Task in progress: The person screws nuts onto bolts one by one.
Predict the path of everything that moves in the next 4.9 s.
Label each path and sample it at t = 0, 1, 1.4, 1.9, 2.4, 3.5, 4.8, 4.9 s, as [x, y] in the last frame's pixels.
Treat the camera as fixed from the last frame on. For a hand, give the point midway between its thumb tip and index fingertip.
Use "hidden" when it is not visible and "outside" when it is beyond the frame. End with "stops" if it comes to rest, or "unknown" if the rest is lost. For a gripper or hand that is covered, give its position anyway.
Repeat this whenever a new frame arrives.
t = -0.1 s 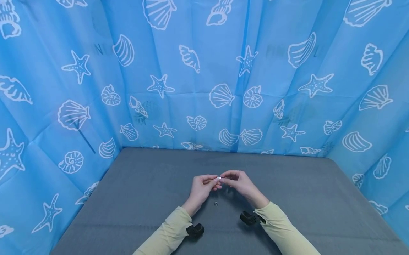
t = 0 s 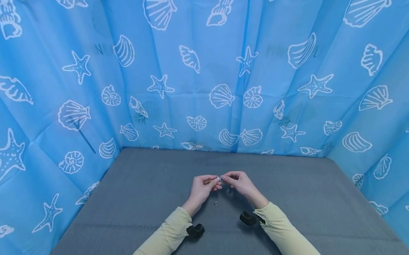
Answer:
large dark metal bolt: [220, 179] [230, 176] [229, 177] [229, 177] [229, 178] hidden hidden hidden
left hand: [223, 179] [230, 175] [230, 175] [229, 176] [228, 171] [200, 173] [202, 187] [203, 186]
right hand: [225, 177] [238, 177] [239, 176] [238, 177] [240, 175] [220, 181] [218, 189] [219, 189]

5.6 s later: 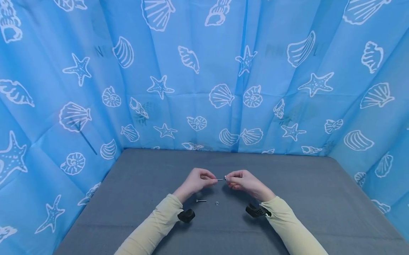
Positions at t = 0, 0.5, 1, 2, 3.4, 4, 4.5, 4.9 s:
thin silver bolt: [220, 180] [225, 179] [226, 180] [229, 180] stops
small silver hex nut: [225, 179] [228, 179] [229, 180] [232, 179] stops
left hand: [221, 180] [227, 179] [227, 179] [230, 181] stops
right hand: [230, 179] [232, 178] [233, 179] [237, 179] stops

